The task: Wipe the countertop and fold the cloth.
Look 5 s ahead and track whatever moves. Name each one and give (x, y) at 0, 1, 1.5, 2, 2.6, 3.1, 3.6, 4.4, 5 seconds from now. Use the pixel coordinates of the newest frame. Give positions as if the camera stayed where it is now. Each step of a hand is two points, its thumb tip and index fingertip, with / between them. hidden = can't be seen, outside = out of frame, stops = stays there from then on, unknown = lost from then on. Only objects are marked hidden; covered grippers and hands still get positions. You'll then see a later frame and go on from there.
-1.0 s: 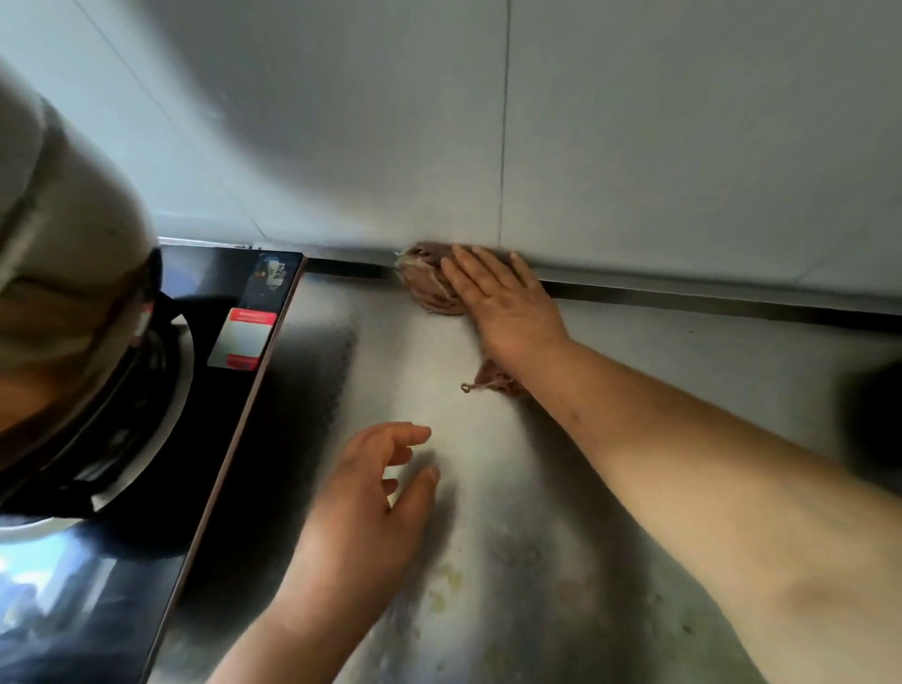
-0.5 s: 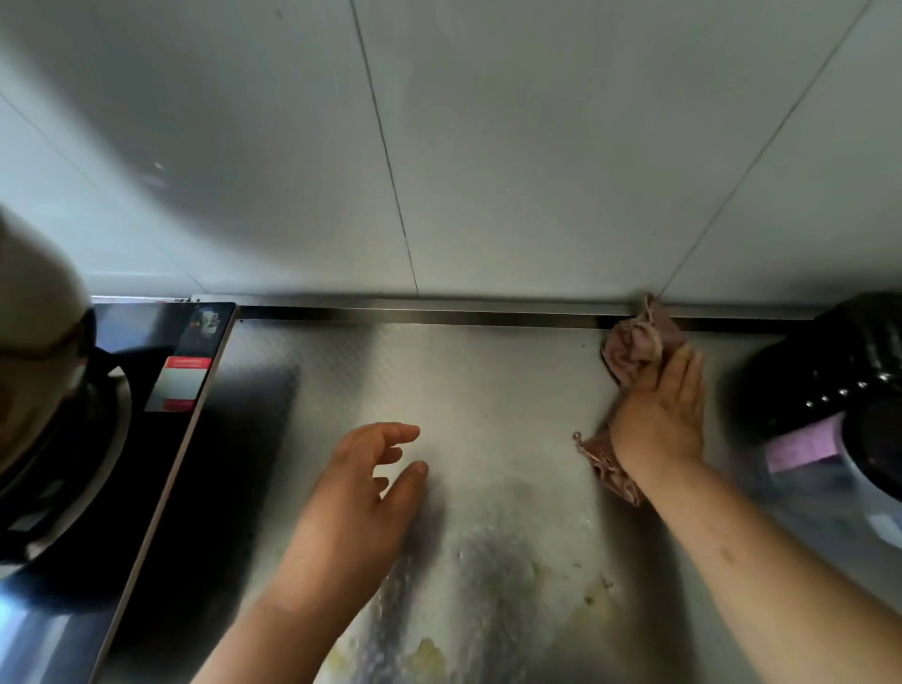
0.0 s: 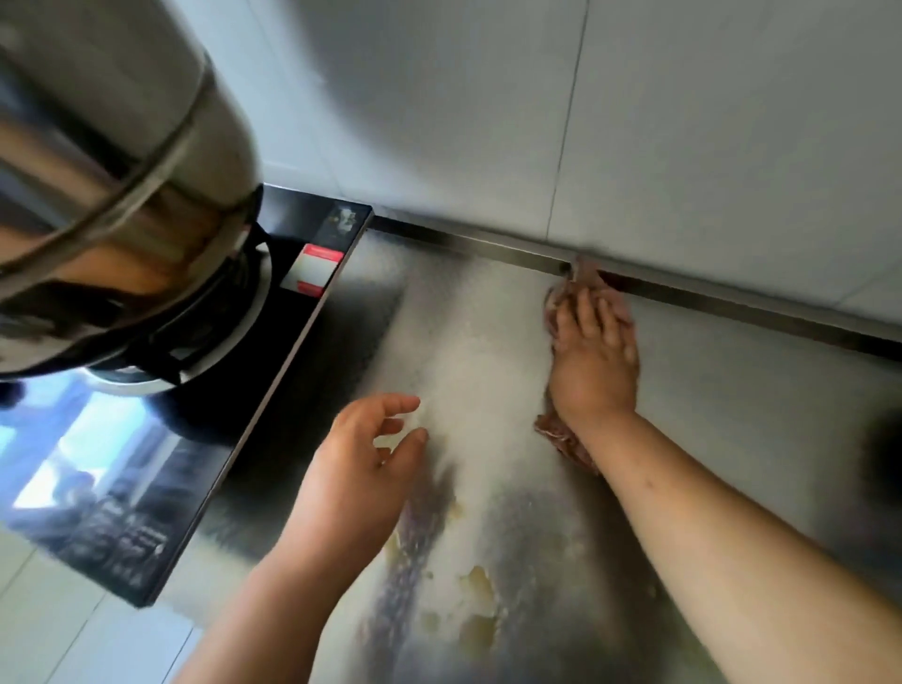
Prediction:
pink cloth: (578, 331) (292, 532) (363, 644) outside (787, 628) (389, 657) (541, 566) (417, 417) (711, 524)
left hand: (424, 430)/(425, 405) (162, 679)/(160, 661) outside outside (445, 672)/(459, 645) (362, 644)/(383, 618) (427, 675)/(444, 646) (328, 567)/(337, 547) (412, 601)/(426, 576)
right hand: (567, 346)/(564, 289) (246, 516)/(246, 452) outside/(326, 645) outside (749, 623)/(815, 571) (388, 669)/(364, 613) (548, 600)/(542, 542) (413, 438)/(409, 384) (702, 539)/(731, 482)

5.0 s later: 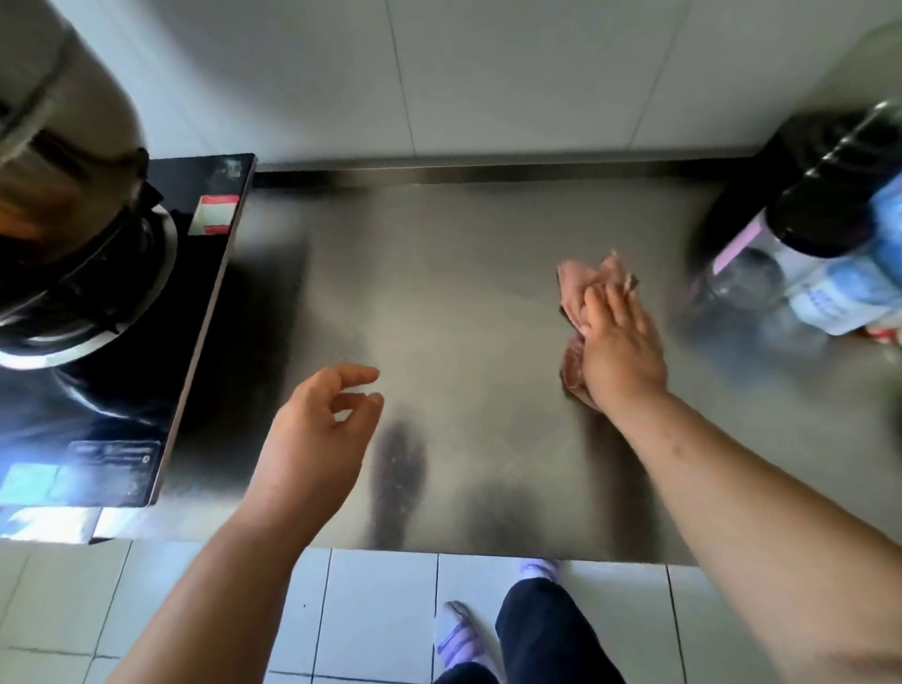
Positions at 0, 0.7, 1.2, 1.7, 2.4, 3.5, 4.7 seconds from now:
pink cloth: (589, 317) (829, 411) (849, 428) (703, 489) (587, 341) (669, 276) (565, 343)
left hand: (375, 395)/(381, 375) (538, 439)/(548, 421) (669, 398)/(672, 379) (691, 383)/(688, 413) (500, 274)/(510, 264) (541, 238)/(554, 251) (494, 299)/(497, 297)
right hand: (585, 329)/(593, 283) (772, 437)/(860, 380) (854, 470)/(871, 412) (669, 440)/(656, 377) (618, 256)/(598, 261) (735, 221)/(761, 232) (643, 321)/(650, 324)

